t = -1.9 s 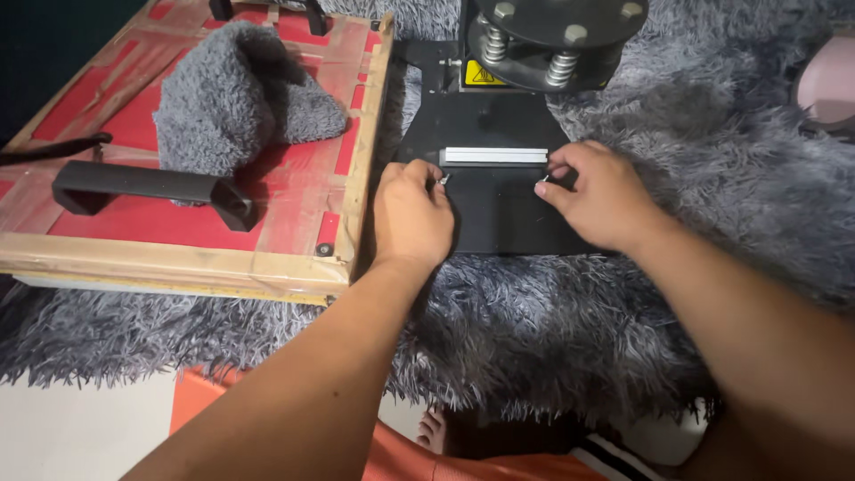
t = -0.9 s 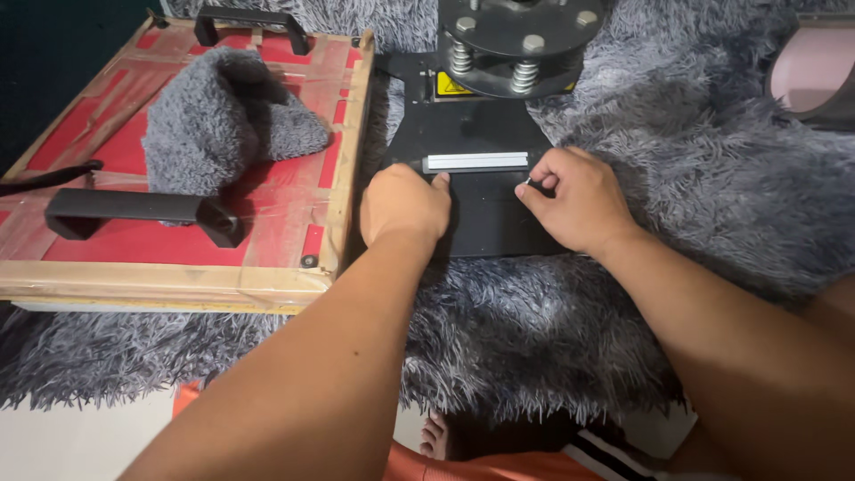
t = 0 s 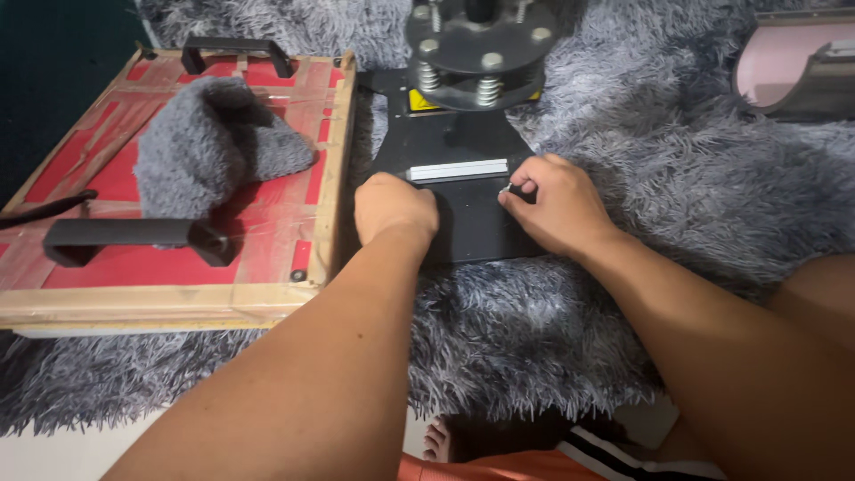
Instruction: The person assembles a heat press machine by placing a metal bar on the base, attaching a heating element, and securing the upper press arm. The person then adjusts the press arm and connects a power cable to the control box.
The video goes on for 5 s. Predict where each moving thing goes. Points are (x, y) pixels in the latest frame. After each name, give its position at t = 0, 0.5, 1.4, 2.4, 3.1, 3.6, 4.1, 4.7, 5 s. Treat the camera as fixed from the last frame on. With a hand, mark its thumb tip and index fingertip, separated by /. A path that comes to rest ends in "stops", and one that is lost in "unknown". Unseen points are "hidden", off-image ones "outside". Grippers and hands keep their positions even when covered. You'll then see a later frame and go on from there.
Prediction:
curved metal mug heating element with pink lining: (796, 64) (796, 64) (796, 64) (802, 64) (814, 73) (712, 220) (699, 223) (731, 213) (721, 196)
left hand: (424, 196)/(395, 196) (417, 193)/(404, 193) (422, 198)/(406, 197) (699, 114)/(668, 126) (710, 78)/(636, 72) (665, 140)/(667, 188) (673, 198)/(623, 235) (656, 165)/(637, 180) (658, 148)/(644, 165)
right hand: (503, 197)/(518, 186) (502, 196)/(512, 185) (503, 198)/(516, 181) (829, 34)/(813, 72) (831, 127)/(826, 100) (768, 239)/(760, 172) (786, 188)/(764, 120) outside/(816, 185) outside/(779, 166)

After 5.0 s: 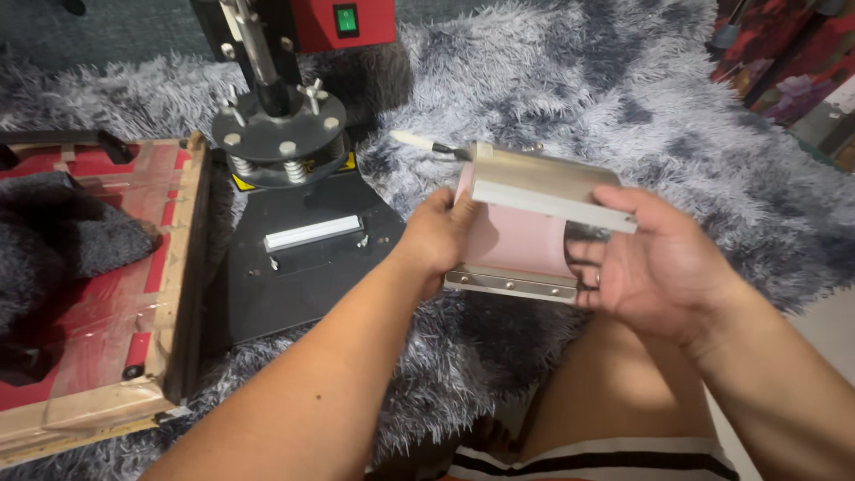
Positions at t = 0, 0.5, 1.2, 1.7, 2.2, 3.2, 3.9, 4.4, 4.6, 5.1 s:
curved metal mug heating element with pink lining: (528, 224) (482, 197) (444, 169) (431, 171) (397, 179) (381, 185) (374, 192) (373, 191) (376, 188) (380, 185)
left hand: (477, 189)/(477, 202) (412, 197)/(428, 196) (359, 201)/(364, 204) (355, 223)/(352, 215) (383, 242)/(376, 229) (382, 244)/(376, 228) (393, 245)/(377, 226) stops
right hand: (604, 191)/(556, 197) (547, 161)/(522, 166) (487, 155)/(475, 147) (480, 147)/(458, 141) (467, 152)/(449, 149) (452, 142)/(422, 146) (443, 145)/(418, 140) (444, 142)/(415, 141) (450, 138)/(423, 139) (444, 129)/(421, 141)

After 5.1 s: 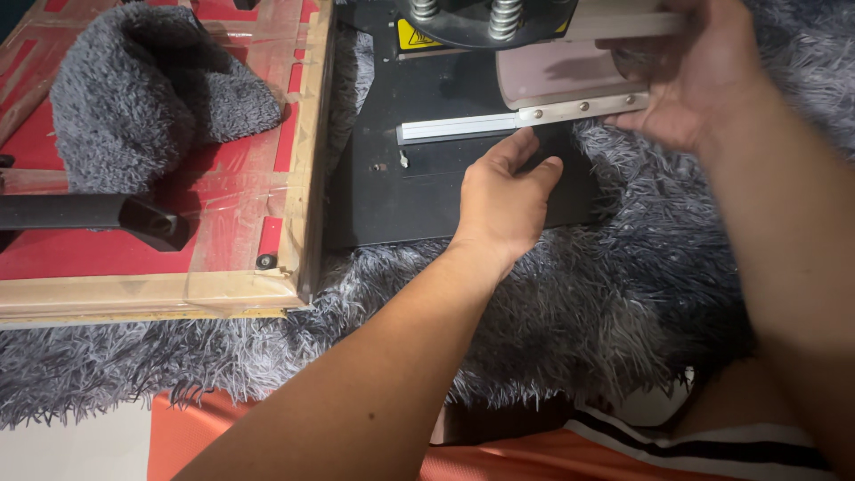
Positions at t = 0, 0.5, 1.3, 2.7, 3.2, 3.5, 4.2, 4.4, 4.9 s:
curved metal mug heating element with pink lining: (583, 59) (583, 58) (578, 66) (597, 45) (589, 48) (601, 42) (593, 51) stops
round black press head with springs: (488, 19) (488, 19) (488, 19) (488, 19) outside outside outside outside outside
left hand: (558, 160)/(529, 131) (554, 157)/(526, 130) (556, 159)/(527, 130) (566, 22)/(398, 41) outside outside outside outside outside
right hand: outside/(618, 7) (688, 2)/(625, 23) outside/(622, 11) outside (689, 5)/(618, 10) (703, 6)/outside (703, 7)/(620, 6) (702, 2)/(616, 7) outside

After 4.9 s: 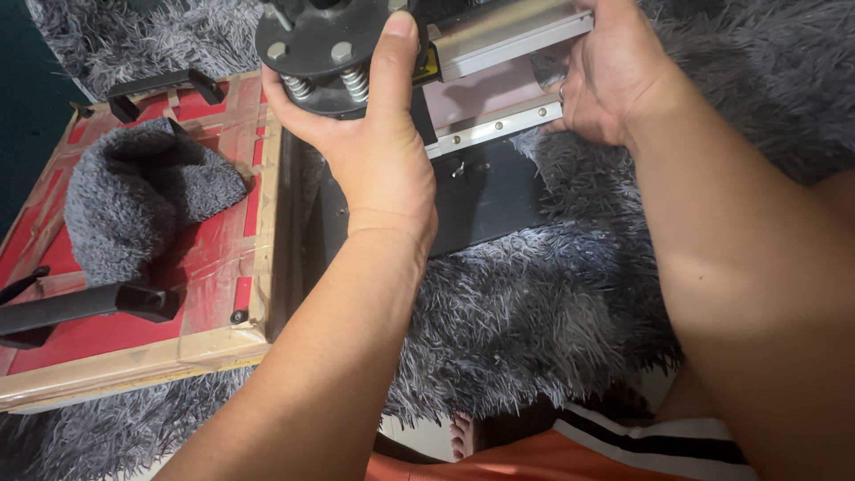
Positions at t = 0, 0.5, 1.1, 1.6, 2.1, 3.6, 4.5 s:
curved metal mug heating element with pink lining: (501, 73) (499, 69) (499, 69) (482, 70) (482, 81) (499, 53) (513, 55)
black press lever with loop handle: hidden hidden hidden hidden outside (306, 105) (379, 108)
round black press head with springs: (339, 53) (341, 49) (370, 70) stops
right hand: outside/(515, 10) (541, 0)/(526, 12) (539, 12)/(522, 15) (523, 11)/(490, 27) (512, 33)/(490, 43) outside/(507, 8) (541, 31)/(527, 22)

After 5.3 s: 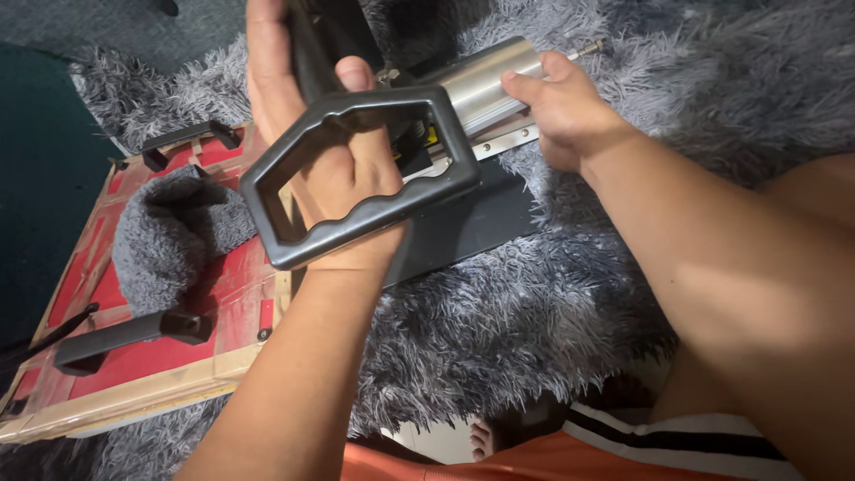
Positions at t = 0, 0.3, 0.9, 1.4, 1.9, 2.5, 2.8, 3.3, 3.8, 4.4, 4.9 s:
curved metal mug heating element with pink lining: (488, 94) (477, 100) (474, 99) (473, 97) (475, 98) (476, 98) (476, 94) (473, 99) (465, 98) (477, 105) (489, 102)
left hand: (361, 69)/(272, 11) (353, 77)/(272, 11) (353, 72)/(274, 12) (344, 67)/(260, 9) (353, 88)/(247, 17) (327, 167)/(332, 152) (418, 203)/(424, 199) (450, 150)/(438, 151) (440, 150)/(437, 150) (314, 183)/(349, 169) (316, 173)/(359, 159)
right hand: (506, 74)/(507, 66) (504, 78)/(502, 68) (502, 74)/(504, 63) (503, 75)/(509, 62) (506, 79)/(513, 64) (508, 75)/(505, 64) (505, 75)/(507, 61) (502, 83)/(505, 72) (491, 87)/(495, 77) (505, 55)/(512, 36) (515, 43)/(516, 61)

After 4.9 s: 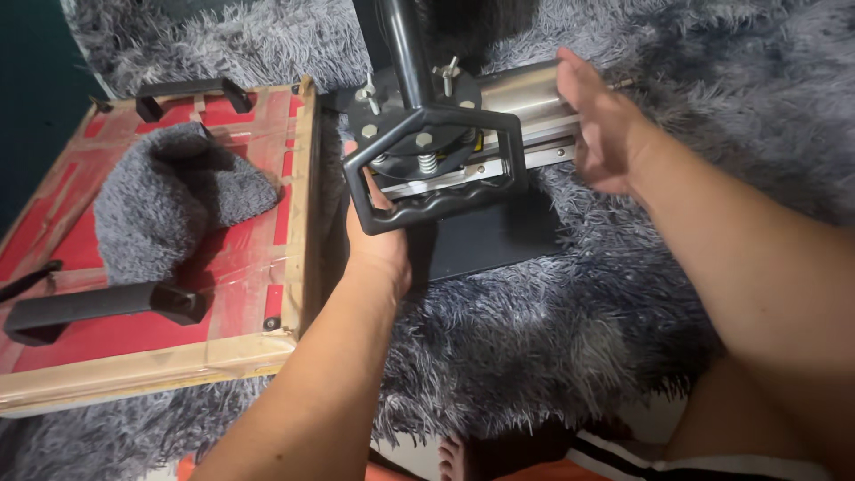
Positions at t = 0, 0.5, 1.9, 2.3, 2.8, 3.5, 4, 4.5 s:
curved metal mug heating element with pink lining: (524, 112) (527, 101) (489, 144) (517, 97) (530, 92) (506, 112) (512, 115) (464, 143)
black press lever with loop handle: (433, 163) (433, 163) (433, 163) (433, 163) (433, 163) (437, 134) (437, 119) (454, 137)
left hand: (347, 149)/(384, 143) (345, 145)/(372, 141) (343, 168)/(351, 160) (385, 164)/(357, 137) (357, 154)/(324, 160) (300, 142)/(360, 213) (327, 146)/(360, 181) (324, 163)/(361, 187)
right hand: (569, 59)/(555, 77) (585, 34)/(558, 58) (526, 69)/(497, 83) (557, 54)/(534, 39) (592, 6)/(542, 40) outside/(535, 37) (572, 15)/(522, 54) (503, 39)/(467, 76)

